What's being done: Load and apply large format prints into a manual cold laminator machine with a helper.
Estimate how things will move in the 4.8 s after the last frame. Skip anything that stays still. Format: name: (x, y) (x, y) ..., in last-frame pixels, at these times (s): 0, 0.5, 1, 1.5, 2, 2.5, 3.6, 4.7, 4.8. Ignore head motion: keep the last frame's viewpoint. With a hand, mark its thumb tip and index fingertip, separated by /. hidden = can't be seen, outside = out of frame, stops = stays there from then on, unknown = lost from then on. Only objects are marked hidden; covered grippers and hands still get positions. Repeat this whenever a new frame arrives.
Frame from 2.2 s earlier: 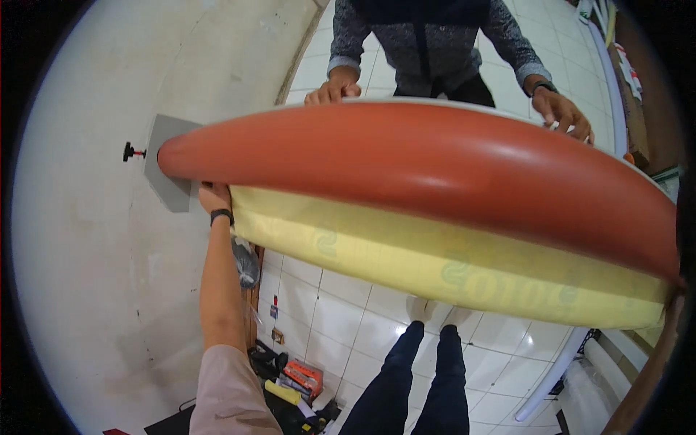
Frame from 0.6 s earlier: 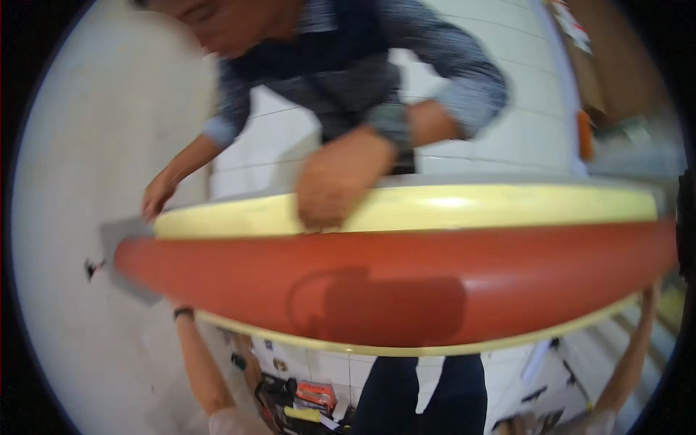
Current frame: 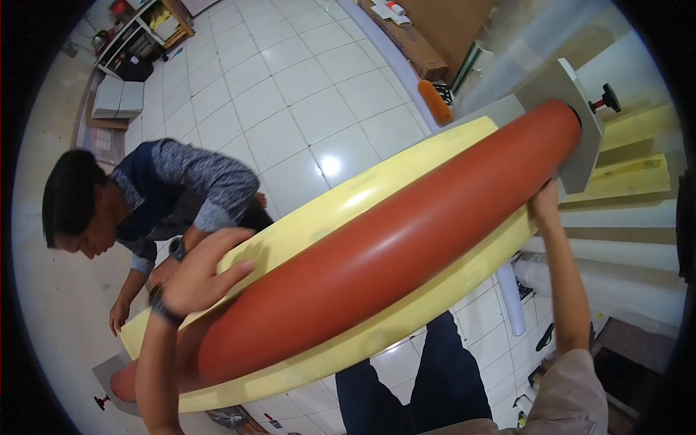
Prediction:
large print sheet with yellow backing: (337, 212) (470, 263) (431, 151) (412, 168) (417, 173) (385, 346) (254, 384) (290, 375) (294, 373)
left hand: (250, 268)/(249, 236) (468, 137)/(483, 127) (472, 138)/(458, 128) (470, 137)/(440, 127) (475, 136)/(453, 143) (427, 173)/(403, 132) (155, 402)/(161, 402) (178, 414)/(194, 416) (186, 416)/(199, 417)
right hand: (526, 174)/(526, 168) (512, 185)/(508, 183) (508, 192)/(515, 181) (522, 241)/(523, 235) (524, 244)/(523, 238) (526, 225)/(524, 227) (531, 179)/(527, 175) (561, 177)/(556, 179) (563, 179)/(557, 184)

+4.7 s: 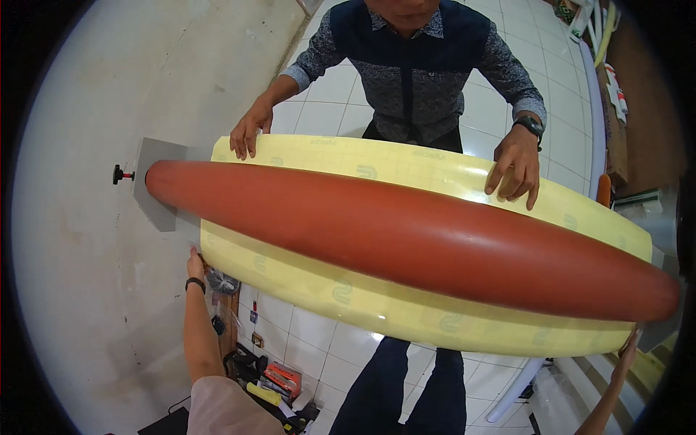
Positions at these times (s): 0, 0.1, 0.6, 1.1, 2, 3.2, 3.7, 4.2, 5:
large print sheet with yellow backing: (386, 307) (388, 307) (392, 309) (391, 288) (398, 387) (401, 431) outside (399, 430) (364, 414)
left hand: (193, 244)/(206, 258) (199, 251)/(211, 263) (203, 273)/(213, 281) (220, 291)/(228, 294) (211, 364)/(215, 360) (190, 368)/(198, 364) (185, 367)/(194, 365) (180, 363)/(189, 362) (194, 374)/(198, 369)
right hand: (637, 332)/(631, 332) (636, 335)/(629, 336) (637, 333)/(625, 347) (615, 354)/(605, 350) outside outside outside outside outside

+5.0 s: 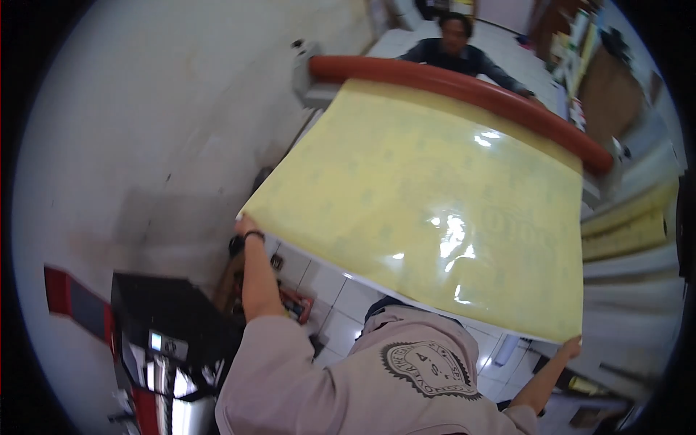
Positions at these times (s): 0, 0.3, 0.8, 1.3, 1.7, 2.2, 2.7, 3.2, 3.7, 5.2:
large print sheet with yellow backing: (440, 201) (434, 202) (437, 200) (447, 204) (456, 210) (459, 215) (460, 213) (458, 211) (453, 212) (461, 211)
left hand: (254, 207)/(256, 211) (253, 213)/(255, 215) (260, 215)/(262, 215) (264, 212)/(270, 212) (263, 232)/(266, 232) (268, 235)/(272, 238) (264, 233)/(269, 234) (264, 233)/(270, 234) stops
right hand: (583, 337)/(576, 347) (588, 335)/(580, 346) (592, 340)/(588, 347) (591, 348)/(583, 350) (566, 352)/(560, 353) (551, 355)/(546, 355) (550, 354)/(543, 356) stops

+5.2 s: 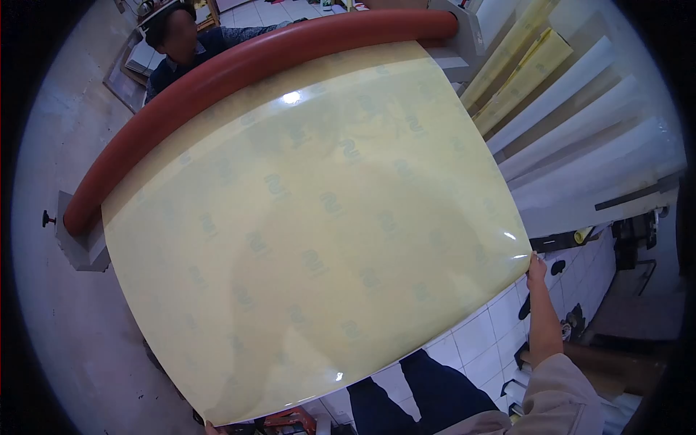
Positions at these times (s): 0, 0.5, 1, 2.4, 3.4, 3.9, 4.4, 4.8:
large print sheet with yellow backing: (315, 228) (310, 229) (303, 224) (311, 80) stops
left hand: (208, 420)/(214, 416) (209, 419)/(214, 413) (208, 410)/(210, 407) (250, 100)/(238, 60) unknown
right hand: (534, 249)/(528, 254) (531, 249)/(526, 253) (522, 238)/(517, 244) (474, 11)/outside outside outside outside outside

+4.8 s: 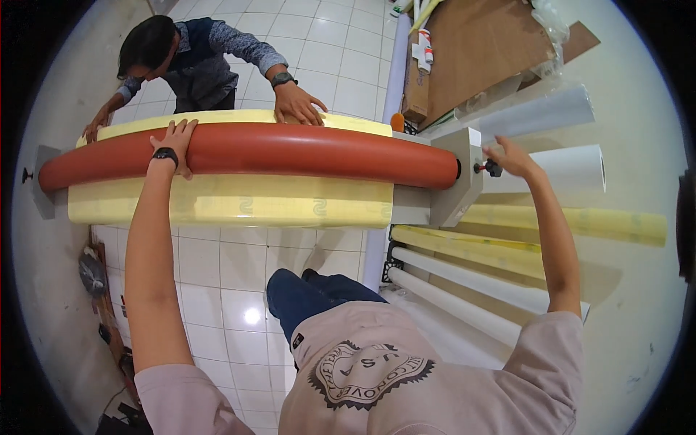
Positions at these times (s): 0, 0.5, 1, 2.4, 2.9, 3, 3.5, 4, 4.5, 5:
right hand: (487, 146)/(503, 141) (503, 157)/(513, 165) (513, 149)/(508, 155) (479, 163)/(488, 152) (372, 147)/(390, 126) (302, 154)/(315, 126) (191, 178)/(196, 144) (191, 184)/(197, 152) (220, 273)/(232, 281) (232, 284)/(241, 292)

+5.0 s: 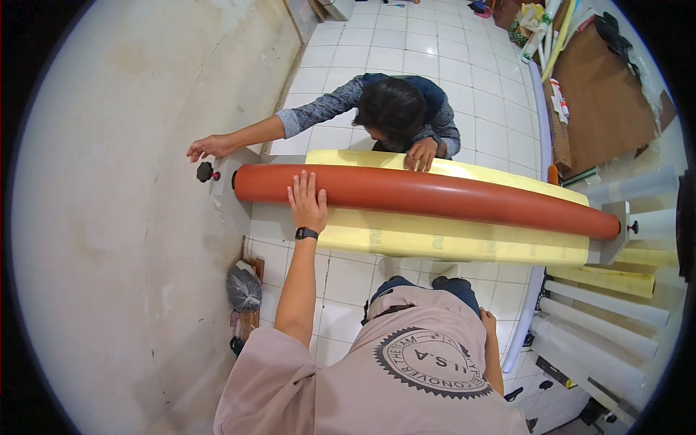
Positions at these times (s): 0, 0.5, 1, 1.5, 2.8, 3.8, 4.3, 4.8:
large print sheet with yellow backing: (435, 237) (435, 237) (435, 237) (435, 237) (435, 237) (472, 259) (508, 248) (508, 248)
red laminator roller: (435, 196) (435, 196) (435, 196) (435, 196) (437, 228) (441, 231) stops
left hand: (323, 191)/(313, 173) (283, 187)/(267, 176) (284, 186)/(267, 176) (339, 189)/(318, 173) (489, 195)/(481, 184) (489, 209)/(476, 189) (485, 211)/(473, 192) (479, 189)/(469, 183)
right hand: (479, 306)/(478, 313) (481, 304)/(480, 310) (481, 303)/(480, 310) (485, 305)/(485, 311) (557, 197)/(556, 193) (545, 185)/(545, 173) (560, 211)/(561, 200) (555, 196)/(553, 199)

